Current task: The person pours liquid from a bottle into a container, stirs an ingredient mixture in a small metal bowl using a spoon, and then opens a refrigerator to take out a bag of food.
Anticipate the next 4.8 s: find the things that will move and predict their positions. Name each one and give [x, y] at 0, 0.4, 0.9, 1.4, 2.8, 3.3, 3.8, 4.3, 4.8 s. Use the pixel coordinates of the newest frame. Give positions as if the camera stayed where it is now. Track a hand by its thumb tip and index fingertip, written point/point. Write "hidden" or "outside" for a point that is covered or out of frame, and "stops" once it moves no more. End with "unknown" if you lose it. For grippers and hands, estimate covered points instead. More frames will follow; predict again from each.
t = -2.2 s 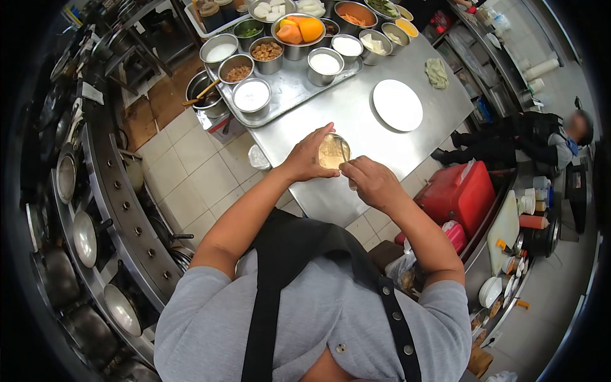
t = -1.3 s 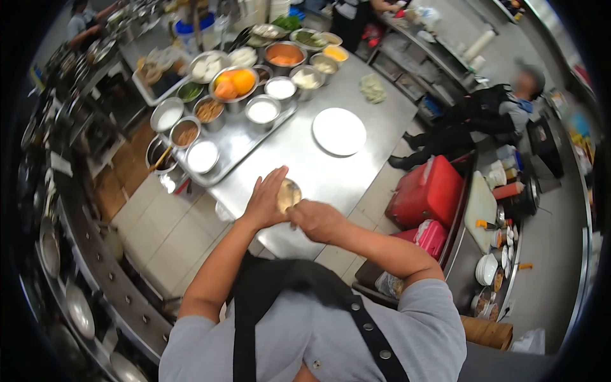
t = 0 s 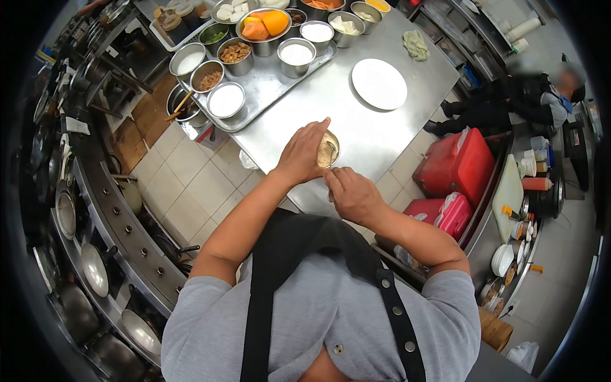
small metal bowl of beige mixture: [327, 150] [328, 151] [330, 151] [331, 148] [335, 146] [336, 146] stops
metal spoon: [330, 164] [331, 165] [335, 160] [336, 160] [346, 158] [346, 157] stops
left hand: [330, 165]/[331, 121] [330, 167]/[335, 122] [330, 168]/[338, 122] [327, 166]/[337, 121] [333, 163]/[338, 117] [331, 164]/[342, 120] [332, 163]/[341, 120] [338, 164]/[342, 117] [343, 163]/[337, 117]
right hand: [332, 192]/[329, 177] [331, 194]/[328, 179] [329, 183]/[334, 175] [335, 176]/[334, 167] [348, 173]/[347, 163] [348, 172]/[347, 162] [350, 175]/[349, 165] [354, 176]/[351, 165] [355, 178]/[350, 164]

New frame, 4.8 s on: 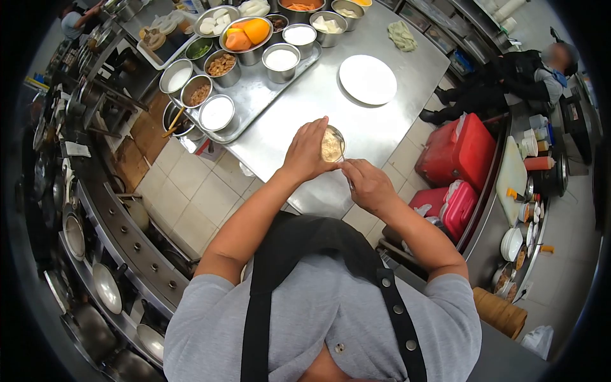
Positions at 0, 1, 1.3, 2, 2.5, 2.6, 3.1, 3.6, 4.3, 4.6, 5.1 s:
metal spoon: [343, 157] [343, 155] [341, 154] [337, 150] [327, 161] [328, 160] [342, 157] [338, 140] [340, 139] [337, 138] [331, 137]
left hand: [336, 163]/[325, 118] [336, 161]/[326, 112] [332, 167]/[324, 113] [324, 170]/[316, 117] unknown
right hand: [349, 178]/[342, 164] [347, 175]/[346, 165] [348, 176]/[345, 167] [345, 174]/[339, 162] [338, 187]/[333, 177] [340, 184]/[335, 175] [352, 182]/[349, 175] [342, 151]/[340, 143] [345, 151]/[343, 144] [341, 150]/[339, 143] [338, 152]/[335, 145]

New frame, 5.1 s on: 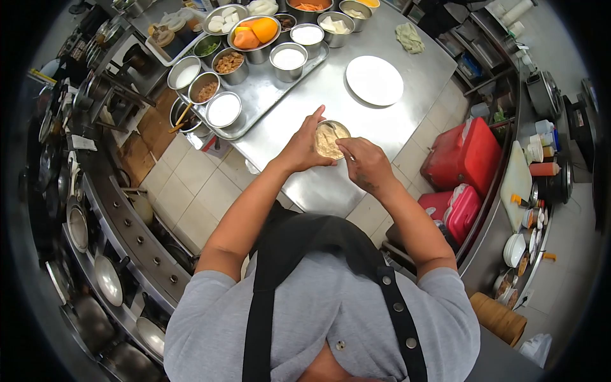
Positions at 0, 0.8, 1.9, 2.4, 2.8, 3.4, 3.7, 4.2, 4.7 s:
metal spoon: [336, 136] [335, 137] [343, 136] [336, 141] [340, 141] [344, 142] [342, 146] [353, 137] [346, 124]
left hand: [334, 165]/[322, 105] [334, 163]/[328, 105] [336, 148]/[314, 98] [338, 160]/[330, 107] [325, 160]/[336, 105] [326, 161]/[341, 107] [331, 150]/[327, 100] [213, 156]/[210, 153] [234, 235]/[228, 239]
right hand: [343, 151]/[340, 144] [347, 158]/[339, 149] [356, 152]/[350, 145] [354, 160]/[341, 152] [362, 163]/[348, 155] [361, 161]/[350, 156] [362, 171]/[352, 164] [368, 146]/[367, 142] [358, 119]/[354, 120]

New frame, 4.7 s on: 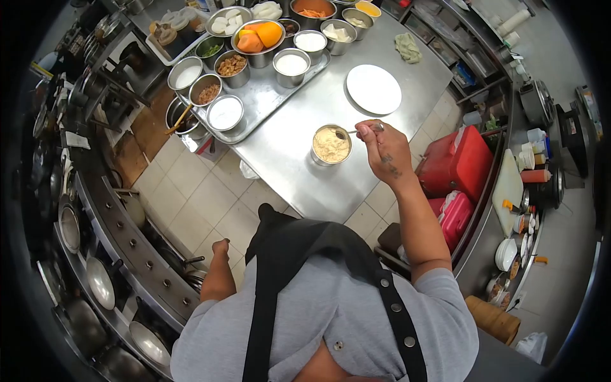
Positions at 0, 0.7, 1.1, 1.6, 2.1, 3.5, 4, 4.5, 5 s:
small metal bowl of beige mixture: [331, 145] [331, 145] [330, 145] [280, 94] [261, 86] stops
blue cloth: hidden hidden hidden hidden hidden [298, 223] [304, 244] [298, 224] [298, 224]
left hand: [229, 240]/[223, 244] [237, 215]/[228, 214] [243, 196]/[235, 195] [234, 170]/[227, 166] [214, 196]/[214, 197] [289, 243]/[297, 234] [304, 236]/[303, 236] [247, 262]/[245, 262] [210, 248]/[213, 252]
right hand: [364, 128]/[359, 129] [352, 141]/[358, 143] [347, 148]/[348, 155] [297, 102]/[297, 109] [276, 90]/[275, 96] [299, 241]/[298, 241] [331, 275]/[331, 276] [349, 287]/[347, 286] [282, 220]/[285, 221]

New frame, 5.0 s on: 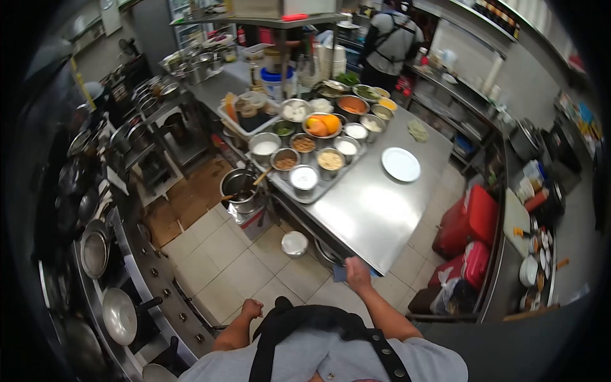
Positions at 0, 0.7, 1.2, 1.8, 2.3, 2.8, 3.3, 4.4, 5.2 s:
left hand: [261, 305]/[263, 309] [249, 309]/[245, 312] [249, 297]/[247, 293] [282, 317]/[280, 319] [298, 352]/[295, 357] [289, 358]/[291, 364] outside [173, 327]/[165, 329] [191, 318]/[193, 323]
right hand: [348, 261]/[348, 265] [347, 230]/[355, 224] [350, 230]/[357, 225] [355, 235]/[356, 226] [345, 237]/[347, 232] [341, 235]/[345, 236] [337, 245]/[341, 236] [342, 246]/[342, 230] [339, 246]/[340, 231]

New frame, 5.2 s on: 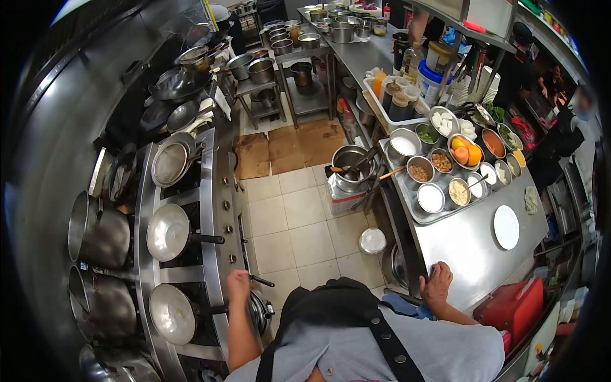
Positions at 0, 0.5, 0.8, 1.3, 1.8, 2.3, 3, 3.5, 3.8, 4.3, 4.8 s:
left hand: [245, 272]/[243, 277] [291, 306]/[287, 309] [273, 337]/[275, 339] [291, 364]/[292, 368] [290, 363]/[292, 364] [293, 332]/[295, 333] [376, 195]/[367, 176] [387, 174]/[384, 169] [397, 175]/[392, 166] [399, 170]/[394, 168] [389, 174]/[386, 172]

